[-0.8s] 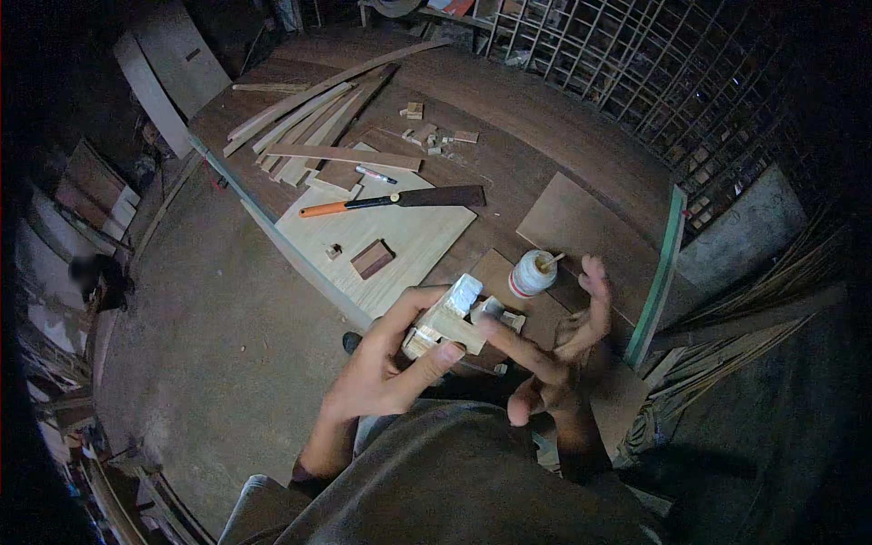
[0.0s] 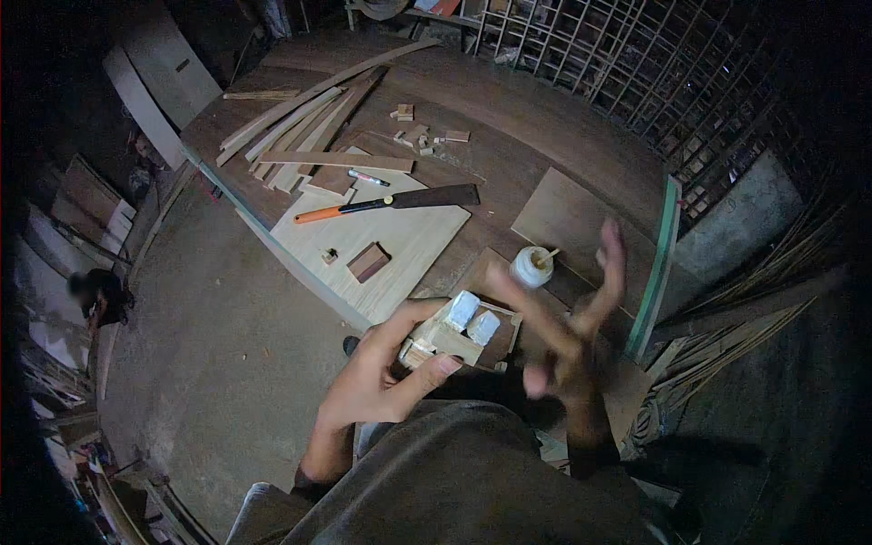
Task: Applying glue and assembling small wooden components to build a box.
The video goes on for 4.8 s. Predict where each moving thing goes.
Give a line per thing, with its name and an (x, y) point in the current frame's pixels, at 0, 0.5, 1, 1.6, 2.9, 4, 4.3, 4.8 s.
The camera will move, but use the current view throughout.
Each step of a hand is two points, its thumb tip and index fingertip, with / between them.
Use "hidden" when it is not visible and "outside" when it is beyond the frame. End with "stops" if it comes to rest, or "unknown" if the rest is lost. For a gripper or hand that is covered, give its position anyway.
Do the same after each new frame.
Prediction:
small slatted wooden assembly: (448, 335) (450, 319) (447, 317) (437, 329) (445, 336) (442, 310) (434, 319) (433, 329)
left hand: (455, 363)/(451, 306) (452, 349)/(437, 301) (440, 344)/(432, 301) (444, 359)/(438, 306) (459, 360)/(453, 312) (439, 326)/(446, 299) (436, 323)/(440, 313) (438, 332)/(440, 323)
right hand: (505, 408)/(492, 285) (476, 395)/(492, 287) (490, 370)/(515, 264) (505, 419)/(487, 311) (507, 426)/(482, 315) (556, 275)/(549, 253) (532, 280)/(544, 261) (524, 279)/(539, 269)

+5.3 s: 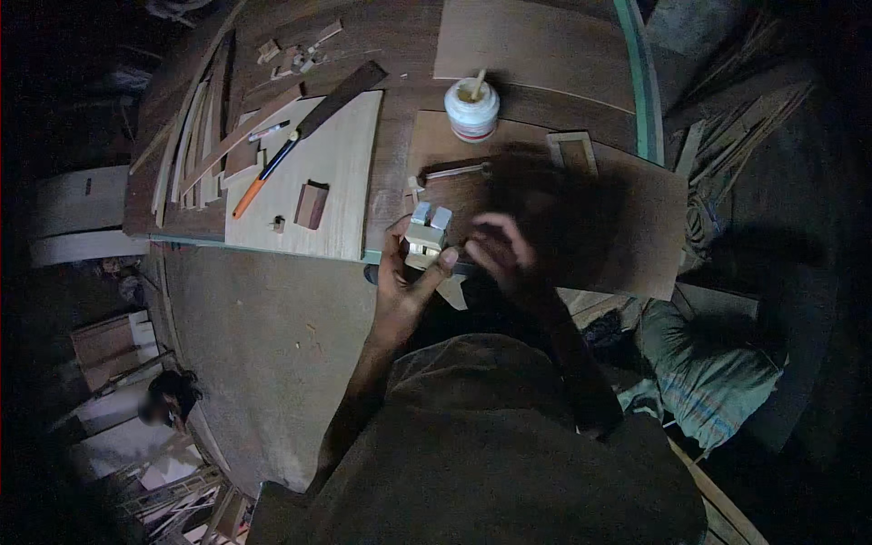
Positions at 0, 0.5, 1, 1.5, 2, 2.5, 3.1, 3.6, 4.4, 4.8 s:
small slatted wooden assembly: (425, 237) (481, 211) (487, 199) (494, 190) (471, 184) (470, 180) (473, 178) (465, 183) (461, 197) (497, 208)
left hand: (451, 257)/(420, 222) (495, 237)/(474, 198) (478, 209)/(468, 183) (496, 227)/(469, 178) (478, 223)/(452, 183) (474, 221)/(448, 179) (474, 226)/(449, 174) (477, 228)/(444, 170) (475, 240)/(447, 181) (489, 248)/(456, 179)
right hand: (477, 246)/(479, 223) (488, 242)/(507, 197) (498, 204)/(497, 169) (516, 183)/(494, 183) (506, 205)/(500, 177) (497, 217)/(500, 176) (492, 212)/(502, 155) (488, 222)/(502, 148) (487, 237)/(499, 150) (511, 198)/(498, 159)

